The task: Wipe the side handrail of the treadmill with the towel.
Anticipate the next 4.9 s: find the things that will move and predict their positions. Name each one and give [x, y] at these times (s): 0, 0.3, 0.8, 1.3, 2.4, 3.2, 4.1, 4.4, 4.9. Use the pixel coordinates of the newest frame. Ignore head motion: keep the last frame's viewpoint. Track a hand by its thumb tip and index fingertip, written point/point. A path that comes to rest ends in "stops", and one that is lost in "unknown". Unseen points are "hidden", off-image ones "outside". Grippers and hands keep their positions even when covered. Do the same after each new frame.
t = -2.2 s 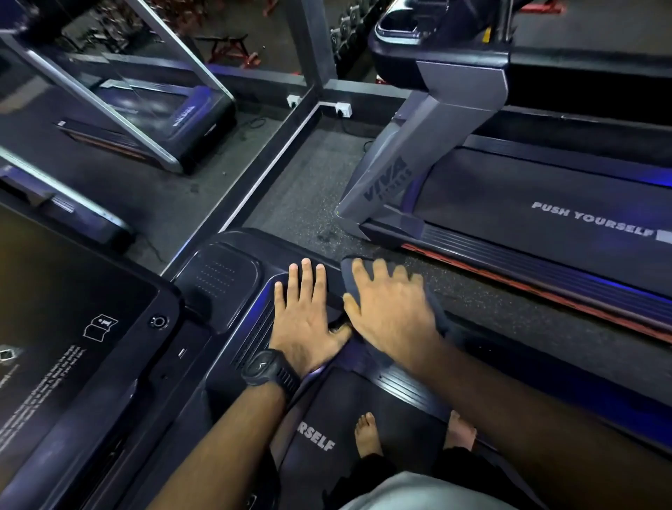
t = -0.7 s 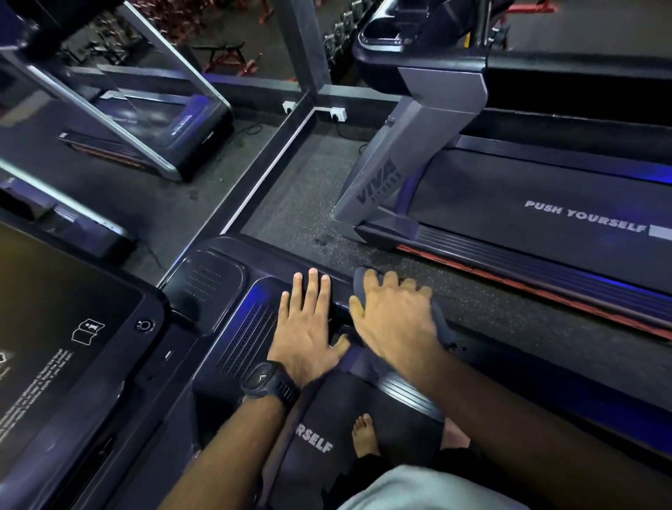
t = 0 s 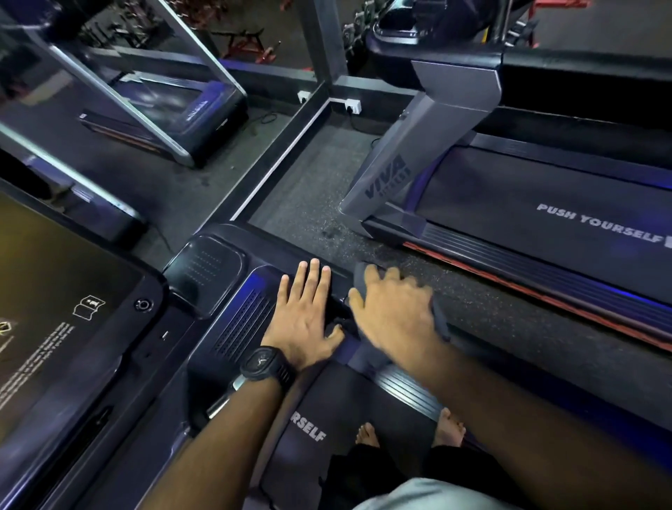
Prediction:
dark gray folded towel: [399, 310] [395, 321] [399, 318] [396, 319] [412, 324] [421, 327] [435, 341] [436, 336] [458, 346]
left hand: [340, 325]/[323, 267] [343, 327]/[326, 266] [345, 327]/[327, 264] [344, 330]/[333, 268] [349, 337]/[336, 272] [368, 347]/[351, 279] [376, 351]/[359, 284] [380, 353]/[363, 286] [389, 357]/[371, 288]
right hand: [356, 293]/[377, 274] [366, 274]/[383, 276] [360, 309]/[384, 289] [358, 290]/[377, 276] [365, 311]/[384, 283] [375, 308]/[393, 280] [404, 293]/[419, 296] [393, 305]/[407, 287] [421, 308]/[438, 304]

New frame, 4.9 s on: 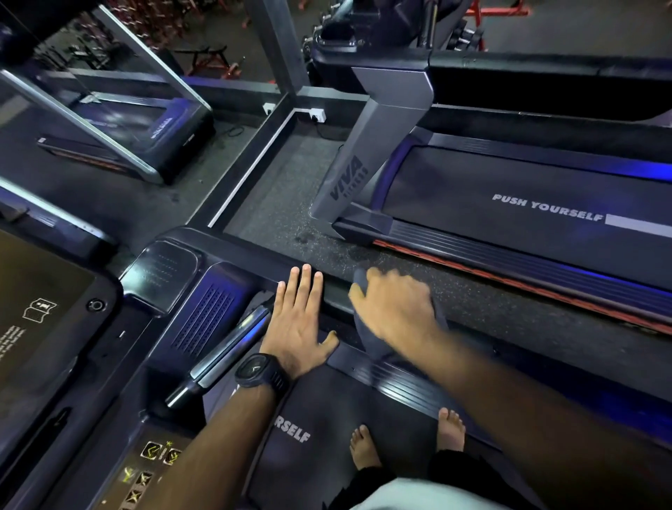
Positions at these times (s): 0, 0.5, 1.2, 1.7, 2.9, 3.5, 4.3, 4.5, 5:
dark gray folded towel: [395, 315] [403, 311] [418, 314] [418, 331] [445, 341] [462, 345] [483, 354] [500, 352] [510, 367]
left hand: [335, 332]/[317, 272] [343, 335]/[323, 274] [356, 339]/[332, 279] [364, 346]/[341, 284] [390, 363]/[371, 294] [402, 366]/[378, 297] [425, 373]/[396, 303] [428, 371]/[399, 304] [451, 362]/[412, 306]
right hand: [358, 284]/[378, 280] [357, 303]/[376, 283] [374, 313]/[393, 290] [385, 284]/[398, 288] [416, 290]/[428, 298] [418, 323]/[435, 301] [450, 308]/[460, 311] [459, 358]/[477, 324] [476, 316]/[486, 322]

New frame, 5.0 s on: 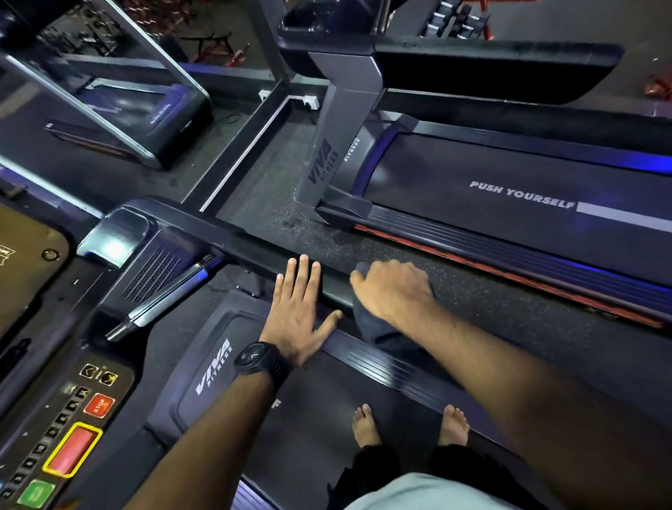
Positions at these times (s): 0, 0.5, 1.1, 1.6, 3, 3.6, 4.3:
dark gray folded towel: [388, 313] [408, 315] [412, 324] [436, 327] [463, 346] [467, 347] [483, 354]
left hand: [339, 308]/[316, 263] [341, 296]/[322, 262] [346, 299]/[327, 264] [356, 305]/[334, 268] [397, 332]/[375, 286] [413, 338]/[386, 293] [421, 337]/[396, 293]
right hand: [359, 268]/[378, 278] [366, 287]/[394, 281] [383, 274]/[397, 288] [393, 303]/[421, 298] [432, 303]/[452, 309] [442, 303]/[453, 307] [439, 320]/[460, 309]

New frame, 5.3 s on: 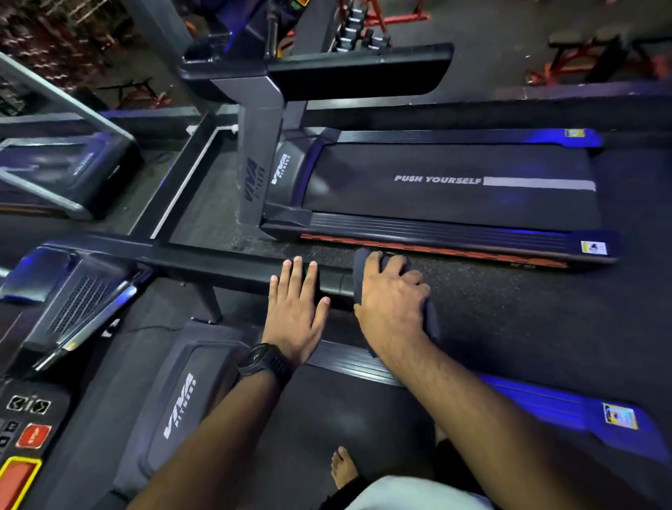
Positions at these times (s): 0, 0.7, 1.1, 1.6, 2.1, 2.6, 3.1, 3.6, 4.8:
dark gray folded towel: [394, 297] [390, 306] [374, 309] [341, 308] [344, 308] [323, 308] [320, 299] [307, 299] [289, 295]
left hand: [325, 295]/[310, 263] [327, 298]/[345, 263] [315, 302]/[352, 271] [304, 296]/[345, 278] [297, 293]/[338, 279] [297, 293]/[334, 277] [275, 285]/[314, 270] [263, 285]/[301, 269] [239, 279]/[273, 262]
right hand: [366, 305]/[384, 258] [359, 303]/[402, 288] [371, 290]/[415, 311] [352, 298]/[385, 318] [361, 302]/[392, 322] [343, 308]/[368, 325] [334, 295]/[366, 312] [321, 298]/[350, 316] [302, 290]/[332, 305]

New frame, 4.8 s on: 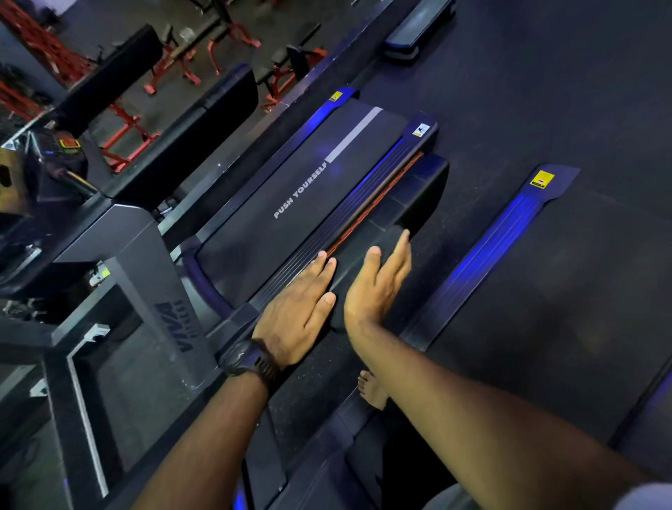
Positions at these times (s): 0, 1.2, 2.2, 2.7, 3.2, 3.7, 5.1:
dark gray folded towel: [370, 271] [335, 315] [324, 323] [305, 345] [298, 347] [293, 370] hidden
left hand: [330, 294]/[331, 259] [307, 315]/[311, 280] [288, 334]/[292, 299] [272, 350]/[278, 315] [253, 364]/[261, 329] [253, 368]/[260, 332] [206, 398]/[222, 364]
right hand: [377, 248]/[405, 234] [352, 296]/[377, 292] [338, 303]/[366, 298] [306, 330]/[342, 321] [296, 332]/[334, 313] [306, 350]/[332, 348] unknown

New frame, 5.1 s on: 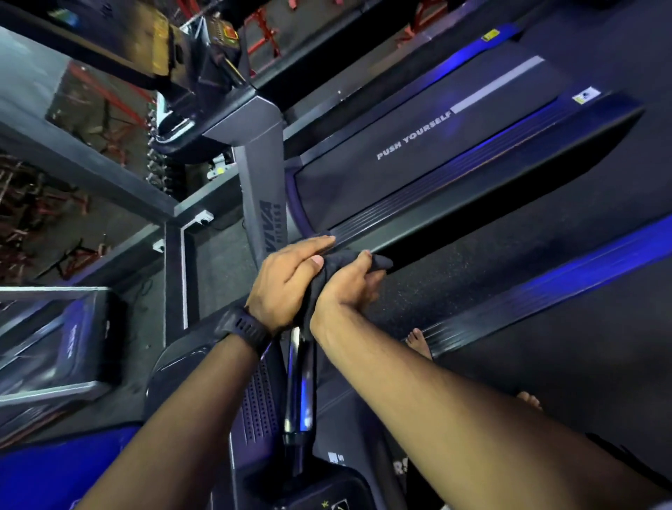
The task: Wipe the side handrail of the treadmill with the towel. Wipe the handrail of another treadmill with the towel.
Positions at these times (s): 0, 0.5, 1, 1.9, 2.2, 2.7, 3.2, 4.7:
dark gray folded towel: hidden [437, 192] outside hidden hidden hidden outside outside
left hand: [317, 256]/[331, 240] [408, 193]/[425, 183] outside unknown

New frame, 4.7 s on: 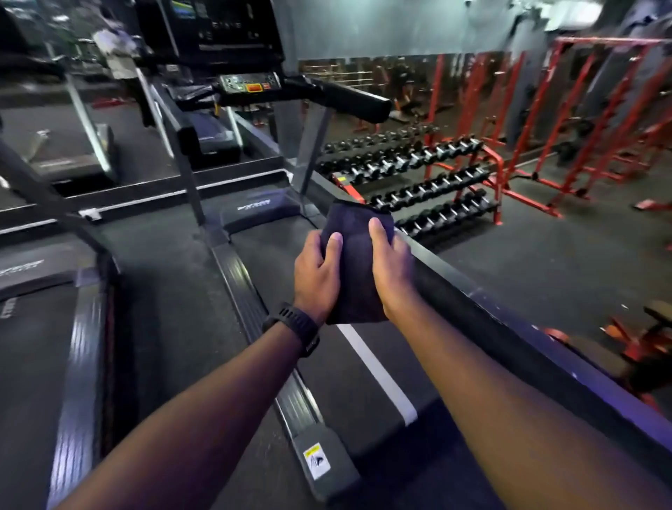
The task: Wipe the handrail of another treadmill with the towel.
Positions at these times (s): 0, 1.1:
dark gray folded towel: [356, 263] [248, 107]
left hand: [335, 234]/[333, 253] [232, 97]/[228, 102]
right hand: [375, 219]/[370, 230] [245, 85]/[251, 96]

